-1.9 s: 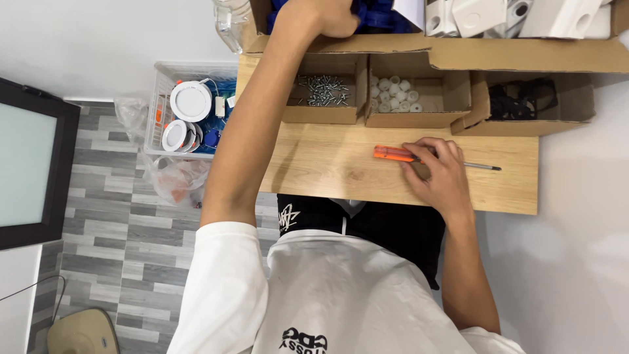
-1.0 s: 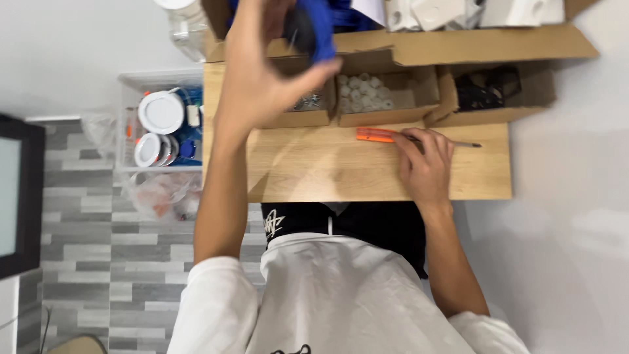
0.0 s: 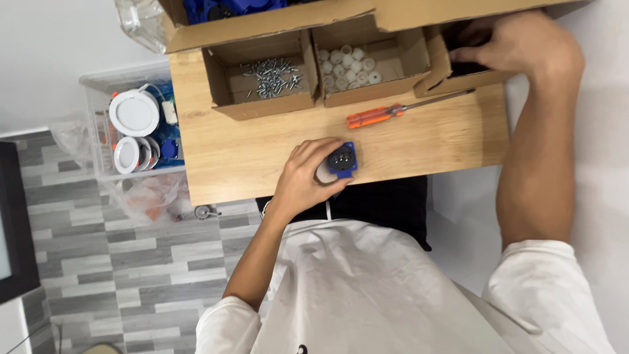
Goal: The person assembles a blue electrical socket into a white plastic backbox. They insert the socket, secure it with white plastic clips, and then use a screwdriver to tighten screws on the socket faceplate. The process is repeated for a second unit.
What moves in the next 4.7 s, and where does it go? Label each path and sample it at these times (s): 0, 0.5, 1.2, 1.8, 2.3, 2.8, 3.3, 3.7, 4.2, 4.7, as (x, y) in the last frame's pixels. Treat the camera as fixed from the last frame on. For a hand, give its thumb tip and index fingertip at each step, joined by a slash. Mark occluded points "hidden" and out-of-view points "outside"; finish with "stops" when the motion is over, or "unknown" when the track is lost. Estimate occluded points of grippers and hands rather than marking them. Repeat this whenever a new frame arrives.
black rubber gasket: hidden hidden hidden hidden (343, 173) (338, 160) stops
left hand: (351, 179)/(342, 144) (351, 178)/(342, 143) (351, 179)/(341, 143) (348, 186)/(330, 143) (334, 185)/(337, 181) (325, 169)/(330, 168) (326, 163)/(332, 160) stops
right hand: (453, 57)/(458, 47) (468, 60)/(463, 52) (472, 47)/(474, 52) (493, 81)/(494, 72) (349, 176)/(341, 182) (349, 163)/(348, 163) (354, 158)/(350, 159) stops

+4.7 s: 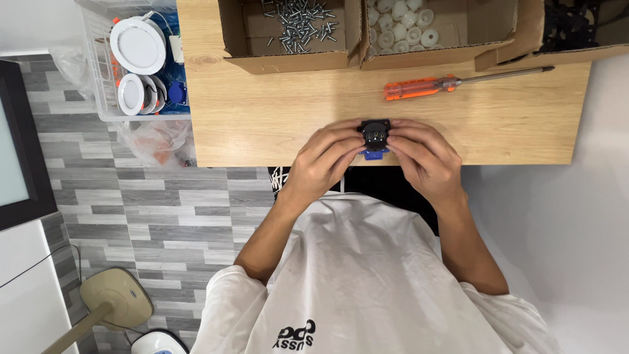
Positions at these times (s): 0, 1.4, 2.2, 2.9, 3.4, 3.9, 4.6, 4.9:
blue electrical socket: (374, 138) (372, 142) (373, 140) (350, 130) (352, 131) (332, 124) (331, 129) (332, 135)
black rubber gasket: (374, 135) (372, 143) (374, 142) (351, 132) (353, 133) (333, 126) (330, 132) (331, 138)
white plastic backbox: hidden hidden hidden hidden hidden outside (392, 140) (389, 141)
left hand: (363, 143)/(369, 140) (358, 156)/(360, 157) (375, 160)/(370, 130) (362, 148)/(350, 108) (366, 148)/(355, 110) (356, 146)/(331, 93) (341, 149)/(323, 101) (309, 126)/(328, 111)
right hand: (387, 138)/(383, 136) (389, 149)/(372, 147) (378, 164)/(372, 157) outside unknown

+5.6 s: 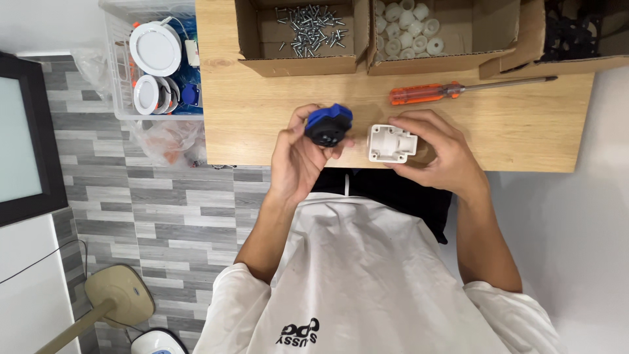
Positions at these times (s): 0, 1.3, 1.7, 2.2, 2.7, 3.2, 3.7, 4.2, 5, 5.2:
blue electrical socket: (328, 125) (391, 143) (392, 142) (392, 140) (391, 139) (391, 144) (393, 145) (394, 144) (380, 131) (381, 131)
white plastic backbox: (392, 144) (391, 147) (392, 146) (391, 142) (390, 141) (388, 146) (389, 145) (389, 145) (387, 132) (386, 132)
small white threaded plastic cap: hidden hidden hidden hidden hidden hidden hidden (397, 23) (421, 127) (415, 131)
left hand: (299, 125)/(318, 108) (399, 164)/(398, 129) (398, 164)/(398, 129) (392, 158)/(393, 130) (393, 159)/(393, 134) (398, 169)/(405, 132) (398, 163)/(405, 134) (401, 163)/(405, 133) (392, 151)/(387, 114) (392, 152)/(387, 115)
right hand: (387, 161)/(391, 120) (389, 161)/(398, 113) (387, 181)/(396, 112) (403, 140)/(389, 118) (402, 140)/(386, 119) (409, 48)/(403, 29) (409, 31)/(393, 23) (407, 34)/(401, 17) (420, 135)/(422, 126) (417, 136)/(418, 124)

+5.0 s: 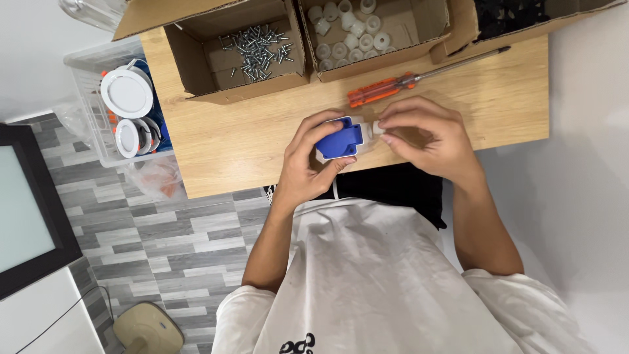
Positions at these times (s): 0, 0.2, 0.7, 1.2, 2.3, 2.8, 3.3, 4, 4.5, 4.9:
blue electrical socket: (339, 140) (339, 139) (341, 142) (336, 145) (338, 155) (343, 155) (346, 158) (341, 159) (349, 175) (353, 177)
white plastic backbox: (346, 140) (345, 139) (345, 142) (341, 144) (343, 155) (346, 161) (348, 164) (347, 167) (349, 176) (352, 176)
small white threaded plastic cap: (378, 128) (374, 132) (374, 135) (370, 139) (374, 149) (375, 166) (378, 165) (374, 175) hidden hidden
left hand: (356, 157)/(341, 122) (356, 157)/(341, 123) (355, 160)/(345, 127) (354, 160)/(341, 132) (358, 174)/(339, 134) (359, 181)/(342, 131) (361, 183)/(340, 135) (351, 183)/(334, 136) (370, 194)/(341, 163) (372, 195)/(353, 171)
right hand: (380, 136)/(379, 127) (377, 137)/(374, 126) (376, 136)/(370, 133) (368, 142)/(368, 138) (374, 154)/(375, 140) (370, 165)/(372, 167) (374, 168)/(379, 162) (375, 174)/(370, 175) (382, 158)/(373, 152) (379, 135)/(387, 163)

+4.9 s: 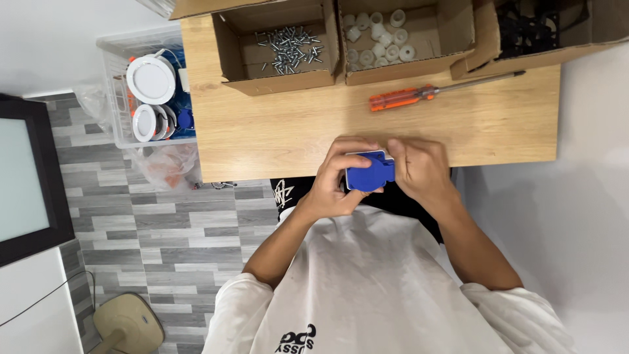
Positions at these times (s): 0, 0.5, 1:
blue electrical socket: (369, 171) (352, 158) (356, 148)
white plastic backbox: (368, 170) (352, 160) (352, 151)
left hand: (385, 190)/(370, 164) (368, 181)/(345, 144) (373, 168)/(358, 131)
right hand: (394, 138)/(399, 167) (384, 158)/(387, 159) (398, 109)/(397, 88)

